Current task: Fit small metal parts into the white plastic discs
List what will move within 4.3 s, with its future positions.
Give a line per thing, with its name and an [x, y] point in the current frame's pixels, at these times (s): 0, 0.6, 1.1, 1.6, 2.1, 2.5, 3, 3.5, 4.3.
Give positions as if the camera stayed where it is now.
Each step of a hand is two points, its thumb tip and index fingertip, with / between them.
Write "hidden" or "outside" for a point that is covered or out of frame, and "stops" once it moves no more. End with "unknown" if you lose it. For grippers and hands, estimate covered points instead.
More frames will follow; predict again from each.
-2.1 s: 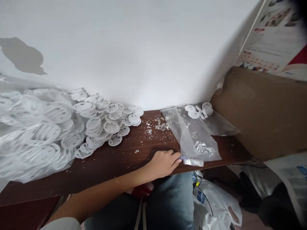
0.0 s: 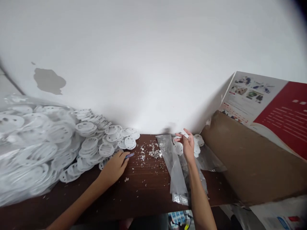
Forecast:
small blue-handled screwdriver: [129, 156] [129, 161] [131, 161] [125, 165] [119, 169] [119, 169] [119, 169] [119, 169] hidden
white slotted plastic disc: [183, 135] [145, 148] [144, 151] [140, 145] [144, 152] [140, 153] stops
left hand: [128, 158]/[131, 154] [124, 163]/[130, 157] [135, 158]/[136, 151] [138, 144]/[140, 143] [139, 153]/[141, 147] [138, 152]/[140, 146] stops
right hand: [183, 135]/[183, 129] [145, 148]/[144, 149] [143, 152]/[143, 144] [159, 141]/[157, 139] [152, 153]/[150, 152] [151, 147]/[152, 147] [145, 152]/[143, 149] stops

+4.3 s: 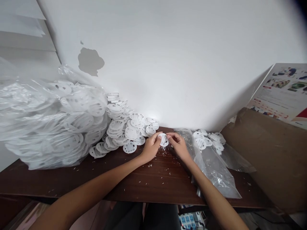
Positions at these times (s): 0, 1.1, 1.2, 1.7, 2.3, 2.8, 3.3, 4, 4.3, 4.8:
small blue-handled screwdriver: hidden hidden hidden [144, 150] [168, 137] [164, 141] [164, 140] [162, 143] stops
white slotted plastic disc: [163, 139] [163, 136] [163, 135] [150, 119] [156, 137] [157, 138] stops
left hand: [162, 136]/[163, 133] [158, 134]/[164, 136] [158, 134]/[164, 134] [148, 118]/[150, 111] [154, 135]/[156, 129] [157, 136]/[159, 132] [157, 136]/[159, 132] [157, 137]/[159, 133] stops
right hand: [168, 136]/[166, 135] [166, 138]/[166, 135] [166, 137]/[166, 135] [150, 151]/[149, 148] [174, 139]/[169, 138] [168, 142]/[167, 143] [169, 142]/[167, 143] [166, 144]/[165, 145] stops

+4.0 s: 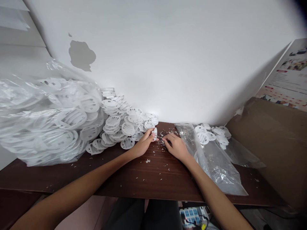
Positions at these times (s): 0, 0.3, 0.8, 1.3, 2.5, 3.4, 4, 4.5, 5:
small blue-handled screwdriver: [161, 138] [161, 138] [161, 138] [161, 136] [162, 137] [172, 129] [169, 137] [166, 138] [168, 142]
left hand: [154, 133]/[157, 128] [154, 133]/[157, 128] [155, 134]/[158, 129] [153, 132]/[157, 129] [154, 134]/[157, 129] [159, 143]/[157, 126] [155, 137]/[152, 128] [156, 137]/[153, 130] [157, 140]/[153, 134]
right hand: [164, 139]/[164, 141] [164, 139]/[164, 141] [164, 140]/[164, 143] [165, 138]/[164, 140] [164, 138]/[164, 142] [166, 135]/[164, 134] [176, 129]/[168, 137] [165, 137]/[163, 136] [160, 141]/[158, 140]

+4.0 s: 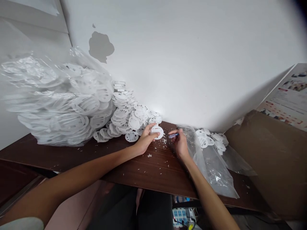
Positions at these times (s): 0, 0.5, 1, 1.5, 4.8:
small blue-handled screwdriver: [173, 135] [170, 136] [171, 139] [167, 142] [169, 147]
left hand: [160, 133]/[156, 124] [161, 133]/[158, 127] [160, 136]/[157, 130] [161, 130]/[155, 126] [160, 135]/[159, 131]
right hand: [180, 128]/[172, 135] [169, 134]/[167, 134] [164, 138]/[161, 136] [172, 145]/[172, 144] unknown

